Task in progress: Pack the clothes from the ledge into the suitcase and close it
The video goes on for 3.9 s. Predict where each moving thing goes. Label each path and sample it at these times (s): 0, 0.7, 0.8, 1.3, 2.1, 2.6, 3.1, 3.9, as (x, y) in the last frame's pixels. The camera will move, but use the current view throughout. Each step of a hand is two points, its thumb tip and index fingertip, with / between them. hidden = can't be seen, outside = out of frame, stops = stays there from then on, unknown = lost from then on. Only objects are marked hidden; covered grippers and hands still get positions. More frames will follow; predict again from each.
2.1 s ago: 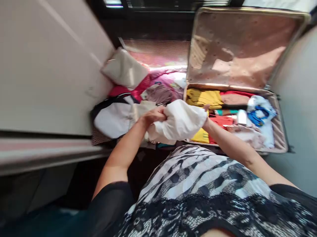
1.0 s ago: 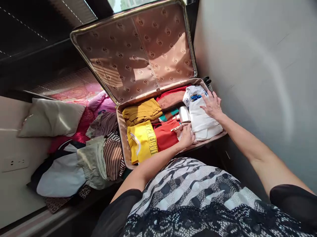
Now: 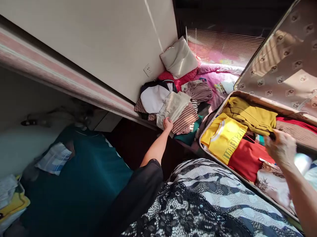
off-white folded garment: (167, 109) (167, 109) (166, 107) (161, 103) (211, 120) (246, 151) (251, 143) (255, 134)
left hand: (179, 119)/(176, 117) (170, 130)/(168, 122) (167, 128)/(168, 122) (149, 108)/(149, 105) (212, 136)/(208, 120) (239, 149)/(238, 143) unknown
right hand: (264, 134)/(267, 124) (183, 105)/(180, 102) (182, 104)/(178, 103) (176, 92)/(176, 93) (205, 132)/(203, 129) (242, 157)/(238, 145) (276, 177)/(269, 170) (243, 142)/(249, 134)

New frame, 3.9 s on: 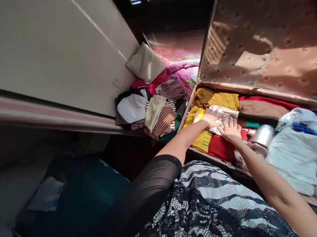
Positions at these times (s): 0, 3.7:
cream folded garment: (155, 111) (199, 139)
right hand: (218, 127)/(222, 119) (210, 150)/(208, 137)

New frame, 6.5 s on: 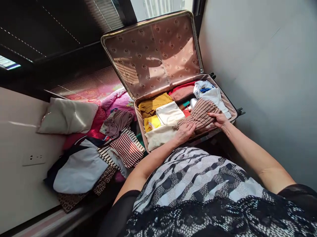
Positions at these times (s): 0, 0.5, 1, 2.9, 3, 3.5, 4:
brown striped garment: (201, 115) (199, 121) stops
red and white striped garment: (128, 148) (128, 148) (128, 148) (118, 143) (122, 139) (192, 107) (210, 101)
left hand: (190, 130)/(195, 127) (190, 136)/(199, 134) (190, 135)/(192, 127) (129, 160)/(129, 147) (132, 158)/(132, 144) (197, 125)/(203, 115) (209, 123)/(212, 117)
right hand: (205, 115)/(208, 111) (207, 126)/(203, 113) (208, 122)/(205, 114) (117, 138)/(118, 138) (121, 136)/(122, 135) (193, 108)/(189, 106) (209, 95)/(211, 86)

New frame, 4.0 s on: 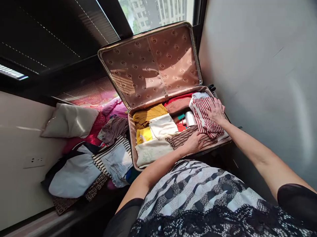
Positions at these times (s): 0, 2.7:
red and white striped garment: (206, 117) (191, 126)
white garment with blue trim: (118, 163) (156, 143)
right hand: (206, 110)/(208, 100) (158, 153)/(158, 143)

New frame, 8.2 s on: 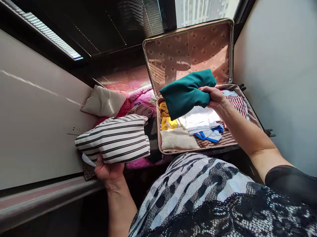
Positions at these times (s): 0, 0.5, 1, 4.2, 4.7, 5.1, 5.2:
white shirt with black stripes: (115, 140) (127, 137) (138, 130) (144, 150) (170, 112) (179, 119) (178, 118)
teal folded garment: (187, 92) (220, 110) (217, 113) (194, 100) stops
left hand: (99, 152)/(97, 140) (113, 148)/(111, 136) (125, 140)/(126, 129) (133, 160)/(130, 150) (156, 118)/(155, 111) (174, 130)/(172, 129) (170, 129)/(168, 130)
right hand: (197, 89)/(199, 88) (226, 116)/(230, 115) (221, 121)/(222, 119) (164, 88)/(165, 89) (193, 107)/(184, 114) unknown

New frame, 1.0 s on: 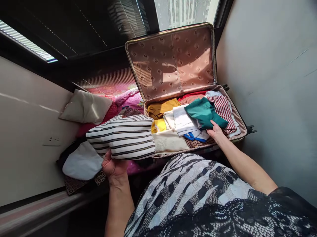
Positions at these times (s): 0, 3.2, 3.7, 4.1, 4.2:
white shirt with black stripes: (123, 137) (130, 158) (155, 117) (167, 122) (166, 121)
teal folded garment: (204, 113) (181, 102) stops
left hand: (109, 149)/(109, 138) (119, 170)/(114, 160) (140, 124)/(140, 116) (163, 133)/(160, 133) (159, 133)/(157, 134)
right hand: (208, 121)/(208, 119) (150, 91)/(152, 92) (178, 110)/(171, 117) unknown

